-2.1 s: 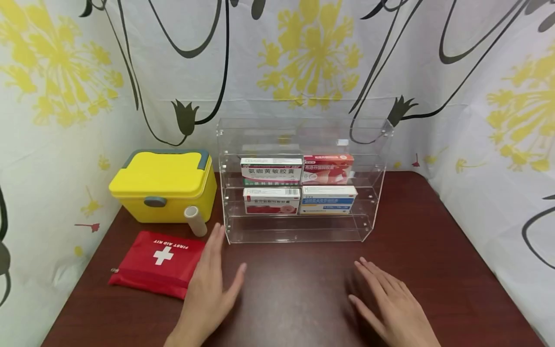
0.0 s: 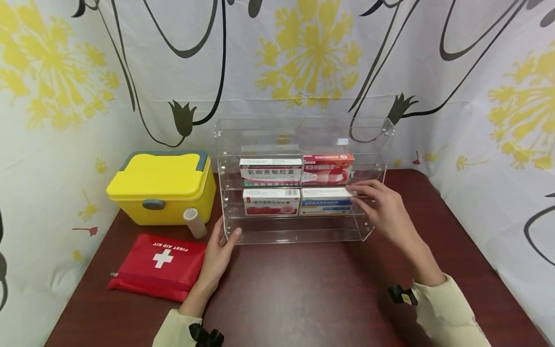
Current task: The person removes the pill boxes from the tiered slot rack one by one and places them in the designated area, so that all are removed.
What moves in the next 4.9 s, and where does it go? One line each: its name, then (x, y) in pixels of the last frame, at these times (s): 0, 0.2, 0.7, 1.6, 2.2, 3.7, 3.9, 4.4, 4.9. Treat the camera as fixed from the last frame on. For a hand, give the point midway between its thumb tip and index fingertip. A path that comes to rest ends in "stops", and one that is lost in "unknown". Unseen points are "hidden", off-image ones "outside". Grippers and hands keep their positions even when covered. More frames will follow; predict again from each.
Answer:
white and blue pill box: (328, 200) (328, 200) (329, 200) (334, 193) (337, 184) (343, 206) (344, 210) (343, 224) (341, 237)
right hand: (355, 195) (356, 194) (359, 192) (366, 185) (373, 176) (380, 193) (380, 197) (375, 210) (372, 222)

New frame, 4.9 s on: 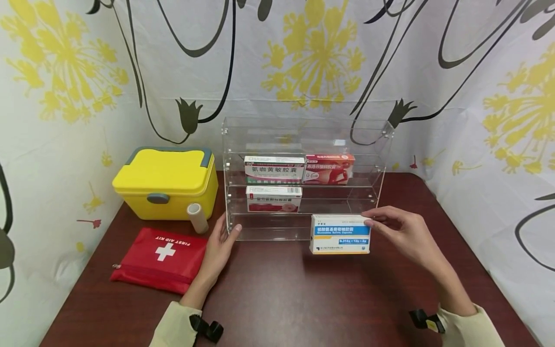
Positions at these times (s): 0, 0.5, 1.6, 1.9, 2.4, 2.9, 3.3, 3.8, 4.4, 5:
white and blue pill box: (341, 234) (341, 251) (339, 264) stops
right hand: (371, 220) (369, 233) (363, 246) (360, 247) (358, 248) (357, 248) (357, 248) (363, 245) (356, 234) (329, 205)

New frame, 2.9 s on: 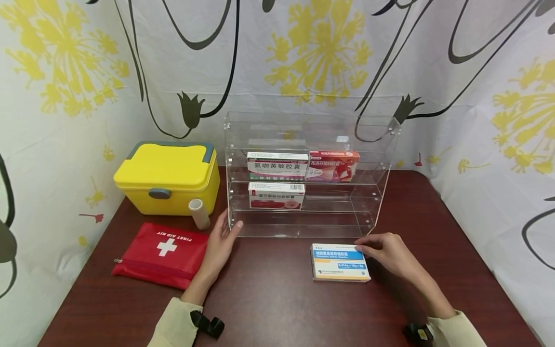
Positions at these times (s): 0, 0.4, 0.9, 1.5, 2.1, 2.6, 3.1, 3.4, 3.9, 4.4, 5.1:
right hand: (360, 246) (360, 247) (366, 244) (359, 232) (332, 204) (314, 191) (306, 191) (306, 191) (305, 191) (306, 190) (309, 181)

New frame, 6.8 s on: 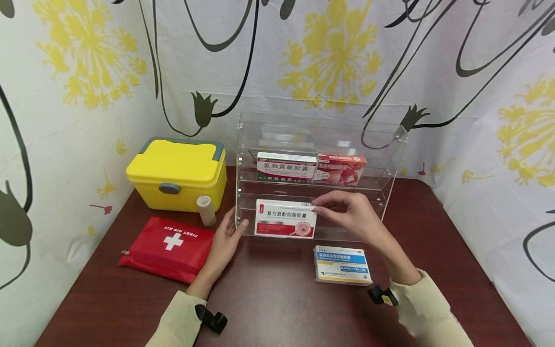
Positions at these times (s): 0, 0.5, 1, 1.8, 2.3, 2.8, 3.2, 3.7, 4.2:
white pill box with red stripe: (285, 219) (280, 241) (278, 256) (276, 261) stops
right hand: (320, 208) (313, 228) (308, 241) (305, 246) (304, 246) (303, 246) (303, 247) (303, 246) (310, 243)

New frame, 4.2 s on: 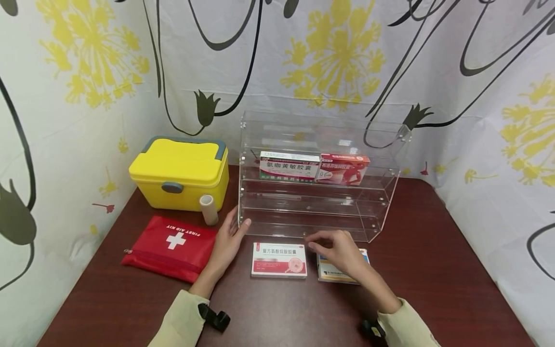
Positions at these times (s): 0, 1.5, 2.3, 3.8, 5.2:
red pill box: (343, 170) (343, 170) (341, 170) (347, 160) (359, 171)
right hand: (313, 243) (375, 160) (370, 164) (379, 153) (396, 163)

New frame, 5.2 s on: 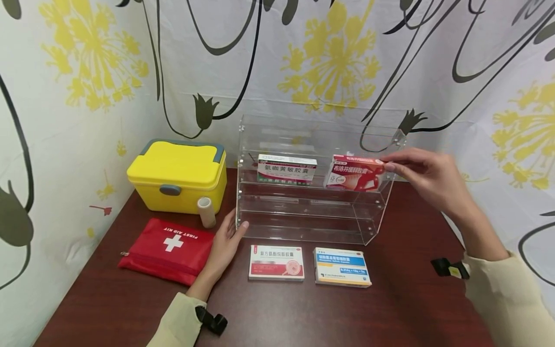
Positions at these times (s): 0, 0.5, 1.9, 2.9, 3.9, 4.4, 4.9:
red pill box: (356, 173) (356, 213) (350, 314) stops
right hand: (391, 166) (390, 204) (376, 294) (370, 295) (378, 284) (366, 231) (342, 177)

